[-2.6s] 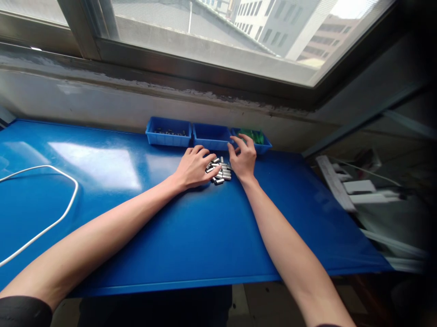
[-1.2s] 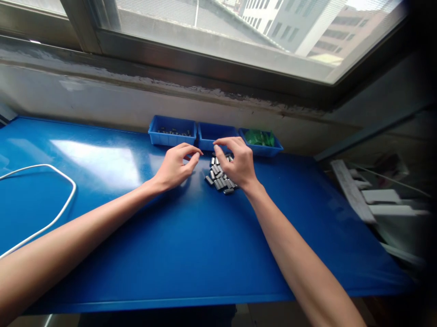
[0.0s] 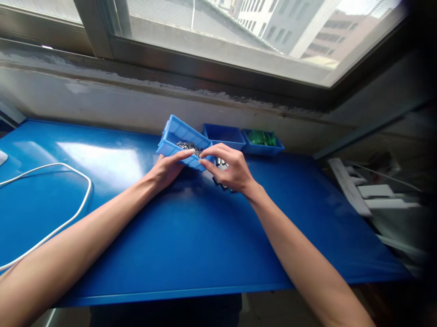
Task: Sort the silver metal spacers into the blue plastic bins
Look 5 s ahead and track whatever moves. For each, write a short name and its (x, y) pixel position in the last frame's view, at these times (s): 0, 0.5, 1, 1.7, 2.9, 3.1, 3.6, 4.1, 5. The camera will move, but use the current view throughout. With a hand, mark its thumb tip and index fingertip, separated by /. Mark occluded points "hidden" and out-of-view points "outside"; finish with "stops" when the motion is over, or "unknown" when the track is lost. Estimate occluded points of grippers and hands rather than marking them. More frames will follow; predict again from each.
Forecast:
blue plastic bin: (183, 144) (188, 147) (208, 150) (240, 155) (168, 134) (171, 130) (183, 134) stops
blue plastic bin: (263, 144) (263, 144) (263, 144) (263, 144) (263, 144) (263, 144) (263, 144) (260, 142) (218, 140)
pile of short silver screws: (189, 147) (192, 151) (203, 166) (218, 185) stops
bunch of green plastic packets: (262, 138) (262, 138) (262, 138) (262, 138) (262, 138) (262, 138) (262, 138) (261, 137) (228, 131)
left hand: (196, 148)/(198, 144) (202, 156)/(196, 146) unknown
right hand: (203, 160)/(201, 159) (211, 171)/(209, 158) (221, 162)/(212, 155) (224, 164)/(214, 157) (189, 156)/(187, 154) (192, 142)/(188, 142) (217, 143)/(214, 137) (249, 149)/(252, 146) (216, 150)/(214, 139)

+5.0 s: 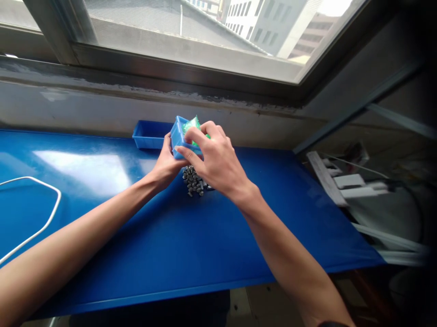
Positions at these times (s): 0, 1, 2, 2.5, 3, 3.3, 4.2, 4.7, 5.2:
blue plastic bin: (186, 139) (187, 148) (188, 136) (168, 141) (183, 119) (211, 125) (238, 141) stops
bunch of green plastic packets: (195, 130) (212, 159) (205, 170) stops
left hand: (201, 156)/(185, 132) (196, 164)/(180, 124) (192, 148)/(179, 106) (167, 131)/(176, 129) (186, 119)/(176, 97) (222, 135)/(202, 105) (220, 159)/(213, 148) (207, 204)/(211, 183) (199, 220)/(206, 196)

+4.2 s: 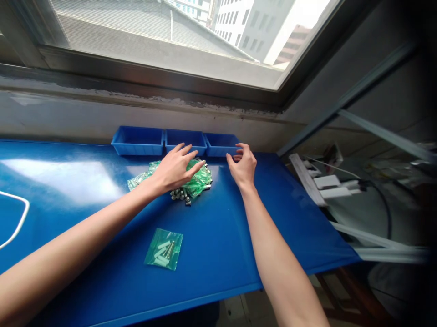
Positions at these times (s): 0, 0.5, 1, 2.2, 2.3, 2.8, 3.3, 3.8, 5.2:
green packet of wall plugs: (164, 249) (164, 249) (164, 249) (158, 172) (158, 163) hidden hidden hidden hidden
left hand: (204, 164)/(198, 153) (188, 211)/(193, 189) (180, 229)/(189, 203) (175, 172)/(173, 173) (173, 162)/(172, 163) (175, 173)/(175, 156) (162, 154)/(162, 157) (161, 164)/(154, 169) (174, 168)/(191, 159)
right hand: (228, 154)/(233, 146) (211, 154)/(211, 155) (197, 158)/(196, 159) (200, 156)/(199, 159) (201, 156)/(199, 158) (198, 156)/(198, 159) (207, 151)/(204, 156) (210, 153)/(205, 159) (210, 154)/(205, 157)

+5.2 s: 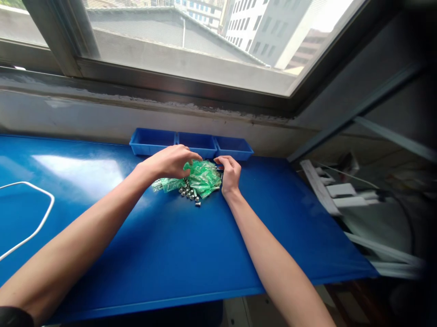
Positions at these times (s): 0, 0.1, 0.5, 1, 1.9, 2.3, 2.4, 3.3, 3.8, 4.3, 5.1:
green packet of wall plugs: (193, 167) (194, 168) (195, 157) (208, 150) hidden hidden hidden hidden hidden hidden hidden
green packet of wall plugs: hidden hidden hidden hidden hidden hidden hidden hidden hidden (200, 170) (200, 157)
left hand: (186, 168)/(202, 161) (188, 169)/(203, 163) (198, 156)/(201, 158) (215, 153)/(206, 150) (197, 158)/(197, 151) (190, 160)/(191, 155) (188, 162)/(190, 157) (204, 151)/(208, 148) (204, 149)/(206, 146) (207, 175)/(208, 166) (202, 151)/(208, 148)
right hand: (221, 157)/(216, 160) (220, 157)/(215, 160) (220, 157)/(215, 160) (213, 154)/(215, 152) (224, 144)/(224, 141) (215, 148)/(216, 144) (216, 147)/(217, 143) (211, 155)/(212, 147) (213, 158)/(215, 156) (225, 152)/(228, 143) (218, 155)/(218, 151)

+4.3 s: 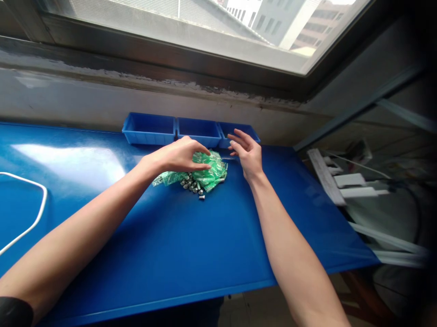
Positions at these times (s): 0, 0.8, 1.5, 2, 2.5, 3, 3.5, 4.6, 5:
green packet of wall plugs: (203, 161) (203, 146) (227, 132) (231, 135) hidden hidden hidden hidden hidden
green packet of wall plugs: hidden hidden hidden hidden (180, 161) (203, 139) (223, 131) (230, 133) hidden
left hand: (211, 166)/(212, 156) (206, 139)/(211, 135) (211, 141)/(210, 137) (195, 152)/(200, 154) (167, 159)/(188, 151) (202, 146)/(209, 133) (209, 144)/(211, 131) (171, 176)/(184, 149) (176, 165)/(187, 150)
right hand: (230, 140)/(233, 130) (223, 144)/(223, 139) (244, 135)/(235, 137) (231, 137)/(225, 144) (213, 147)/(209, 155) (216, 149)/(211, 149) (237, 137)/(230, 135) (210, 151)/(205, 153) (210, 151)/(205, 153)

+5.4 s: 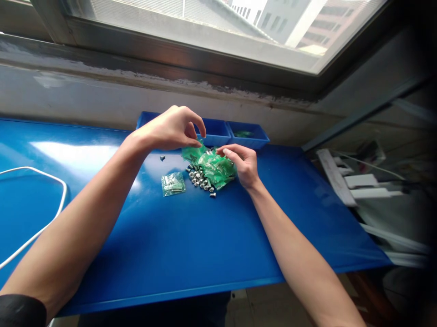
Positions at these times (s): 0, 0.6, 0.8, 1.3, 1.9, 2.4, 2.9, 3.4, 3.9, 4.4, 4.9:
green packet of wall plugs: (193, 153) (221, 149) (222, 146) (227, 141) (245, 132) hidden hidden hidden hidden hidden hidden
green packet of wall plugs: (173, 183) (173, 183) (173, 183) (173, 183) (173, 183) (173, 185) (204, 166) (215, 157) (219, 157) (220, 149) (229, 136)
left hand: (202, 147)/(204, 140) (229, 143)/(214, 143) (230, 138)/(215, 139) (220, 138)/(213, 136) (181, 179)/(187, 166) (174, 182)/(186, 167) (208, 162)/(214, 148) (218, 148)/(214, 142) (219, 158)/(215, 149) (222, 142)/(212, 136) (214, 144)/(208, 137)
right hand: (223, 149)/(218, 152) (228, 144)/(223, 148) (226, 147)/(225, 148) (246, 137)/(236, 146) (228, 145)/(223, 151) (229, 145)/(222, 152) (227, 148)/(220, 152) (237, 142)/(228, 151) (222, 155)/(227, 157) (234, 147)/(230, 152) (243, 138)/(237, 138)

